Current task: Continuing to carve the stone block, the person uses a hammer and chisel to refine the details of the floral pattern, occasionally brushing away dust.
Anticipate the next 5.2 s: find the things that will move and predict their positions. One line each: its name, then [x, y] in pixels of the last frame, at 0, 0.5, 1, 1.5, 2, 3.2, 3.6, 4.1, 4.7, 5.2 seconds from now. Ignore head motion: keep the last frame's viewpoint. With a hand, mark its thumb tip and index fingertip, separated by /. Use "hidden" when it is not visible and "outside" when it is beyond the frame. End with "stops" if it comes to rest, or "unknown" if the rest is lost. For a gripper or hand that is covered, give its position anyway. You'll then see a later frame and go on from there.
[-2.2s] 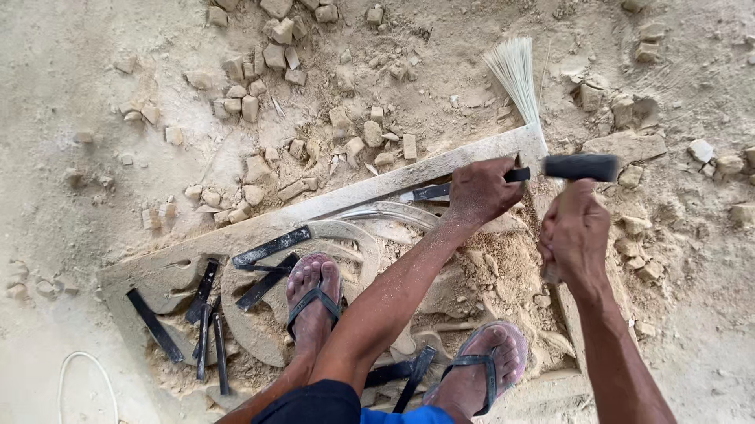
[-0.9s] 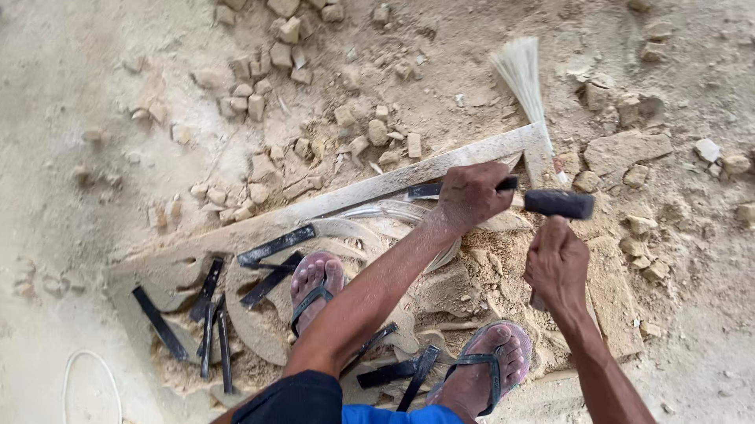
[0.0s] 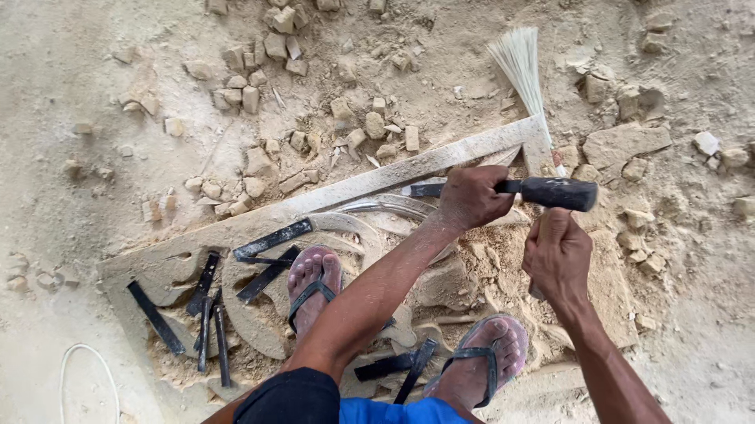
hammer with wooden handle: [558, 203] [547, 209] [550, 204] [645, 188] [588, 151] [546, 174] [604, 197] [544, 210] [557, 220] [573, 235]
long flat black chisel: [439, 190] [438, 191] [438, 191] [455, 179] [436, 178] [434, 179] [448, 186] [432, 194] [430, 194] [459, 200]
left hand: [516, 186]/[503, 194] [509, 192]/[496, 197] [509, 195]/[500, 192] [540, 166]/[527, 171] [513, 162]/[496, 171] [507, 175]/[490, 174] [530, 174]/[518, 184] [503, 190]/[493, 196] [501, 193]/[487, 200] [535, 211]/[526, 214]
right hand: [567, 210]/[532, 247] [564, 211]/[529, 241] [543, 214]/[525, 239] [634, 197]/[586, 226] [585, 157]/[546, 199] [548, 180]/[523, 218] [610, 202]/[564, 232] [552, 213]/[525, 244] [553, 226]/[514, 252] [580, 244]/[534, 265]

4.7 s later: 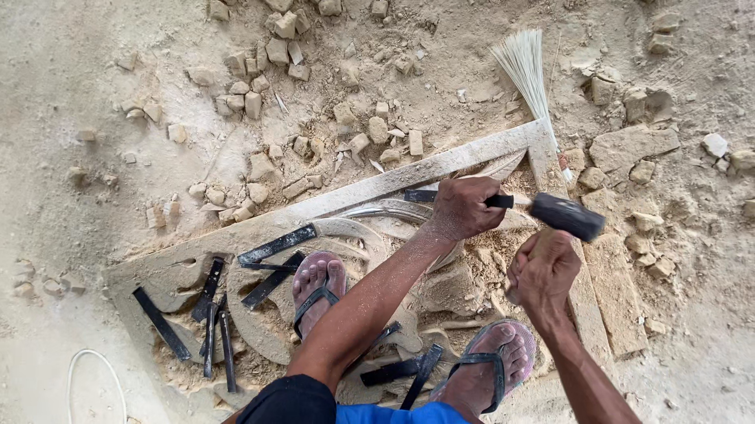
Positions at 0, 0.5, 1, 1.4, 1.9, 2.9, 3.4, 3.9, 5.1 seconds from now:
hammer with wooden handle: [563, 224] [579, 239] [553, 235] [577, 230] [621, 203] [662, 245] [628, 189] [592, 169] [593, 197]
long flat black chisel: [434, 197] [463, 204] [443, 200] [435, 196] [448, 192] [483, 193] [471, 184] [464, 178] [410, 186]
left hand: [506, 196]/[492, 203] [540, 214]/[531, 217] [516, 214]/[512, 214] [510, 207]/[501, 213] [527, 183]/[523, 185] [576, 198]/[564, 197] [548, 175]/[537, 181] [546, 164]/[531, 169] [485, 170]/[472, 181]
right hand: [559, 230]/[519, 256] [586, 247]/[540, 269] [562, 243]/[526, 267] [565, 234]/[526, 268] [611, 208]/[565, 233] [659, 249]/[602, 264] [625, 193]/[577, 227] [604, 173]/[566, 209] [583, 203]/[552, 236]

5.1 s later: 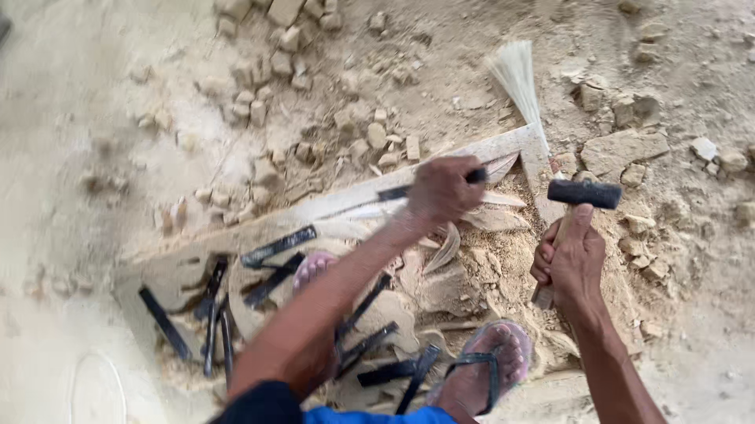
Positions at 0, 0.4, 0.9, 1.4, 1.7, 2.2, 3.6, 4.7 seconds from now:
hammer with wooden handle: [582, 203] [500, 268] [526, 283] [483, 302] [483, 301] [455, 306] [523, 301] [454, 303]
long flat black chisel: [408, 191] [247, 253] [232, 279] [264, 269] [240, 277] stops
wide dusty black chisel: [278, 246] [278, 246] [278, 246] [278, 246] [278, 246] [267, 250] [409, 216] [428, 225]
left hand: [480, 177]/[468, 187] [322, 247]/[308, 243] [315, 268]/[307, 253] [257, 253]/[250, 256] [230, 232]/[229, 235] [316, 243]/[306, 234] [437, 223]/[421, 244] [454, 233]/[443, 254]
right hand: [572, 208]/[542, 240] [492, 289]/[504, 310] [514, 304]/[529, 325] [471, 321]/[493, 341] [471, 322]/[495, 348] [445, 327]/[463, 347] [508, 307]/[506, 328] [452, 309]/[461, 313]

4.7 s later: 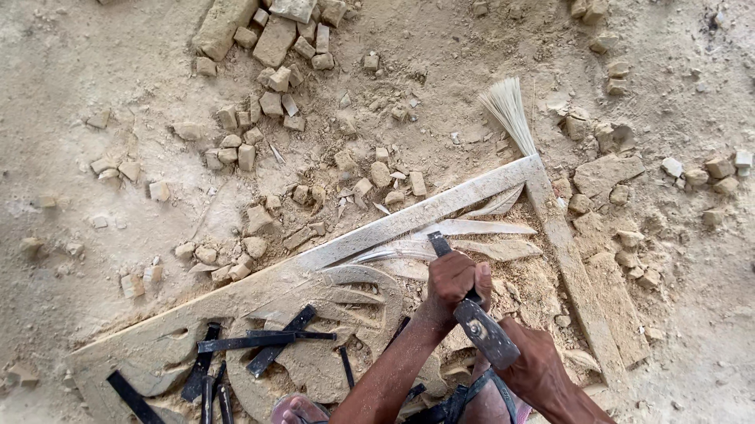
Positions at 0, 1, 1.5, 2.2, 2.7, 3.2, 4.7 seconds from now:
hammer with wooden handle: [488, 336] [486, 330] [495, 348] [495, 347] [474, 331] [465, 317] [482, 320]
wide dusty black chisel: [449, 259] [426, 256] [428, 256] [433, 258] [429, 263] [426, 256] [75, 358]
left hand: [483, 266]/[473, 288] [463, 260]/[450, 285] [462, 259]/[454, 281] [467, 266]/[456, 285] [464, 267]/[453, 292] [457, 259]/[452, 280] [184, 322]/[157, 372]
right hand: [487, 342]/[498, 346] [488, 340]/[499, 342] [483, 335]/[487, 328] [488, 337]/[496, 342] [483, 333]/[491, 340] [484, 337]/[485, 333] [558, 187]/[557, 200]

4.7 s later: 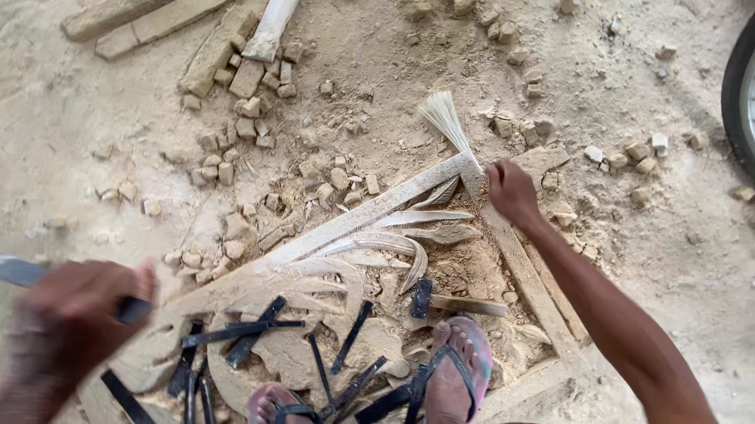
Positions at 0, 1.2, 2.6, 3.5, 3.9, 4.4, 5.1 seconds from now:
hammer with wooden handle: [439, 302] [439, 302] [439, 302] [439, 302] [435, 297] [423, 298] [467, 281]
small straw hand brush: [452, 127] [403, 211] [369, 227] [529, 187] stops
wide dusty black chisel: [65, 286] outside [84, 404] [91, 368] [187, 384] [211, 380] [211, 380]
thin black chisel: [321, 370] [321, 370] [321, 370] [321, 370] [321, 370] [321, 370] [313, 325]
left hand: [150, 269]/[127, 307] outside [149, 391]/[144, 421] [157, 356]/[146, 366] [240, 376]/[228, 364] [273, 358]/[268, 340] [315, 326]/[312, 327]
right hand: [489, 176]/[490, 187] [395, 224]/[398, 219] [387, 230]/[380, 228] [508, 264]/[517, 267] [458, 320]/[466, 300] [445, 318]/[451, 301] [457, 309]/[464, 319]

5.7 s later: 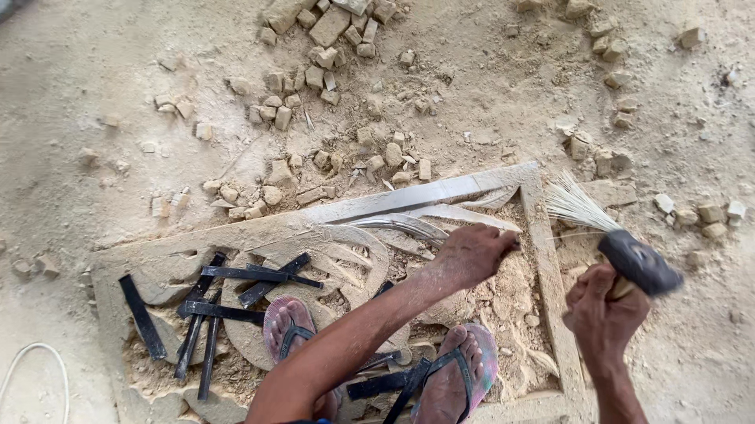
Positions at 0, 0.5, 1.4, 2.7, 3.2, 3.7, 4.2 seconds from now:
hammer with wooden handle: [636, 269] [657, 223] [578, 264] [561, 187] [543, 190] [523, 191] [515, 199]
thin black chisel: [510, 244] [461, 202] [463, 211] [446, 196] [439, 200] [430, 198] [424, 199]
left hand: [509, 252]/[510, 239] [538, 214]/[537, 210] [529, 216]/[516, 216] [514, 183]/[501, 193] [504, 188]/[493, 194] [496, 182]/[485, 195] [489, 182]/[479, 196]
right hand: [600, 263]/[581, 282] [629, 230]/[620, 275] [568, 266]/[547, 280] [563, 188]/[531, 214] [551, 190]/[523, 217] [534, 195]/[509, 223] [526, 200]/[501, 227]

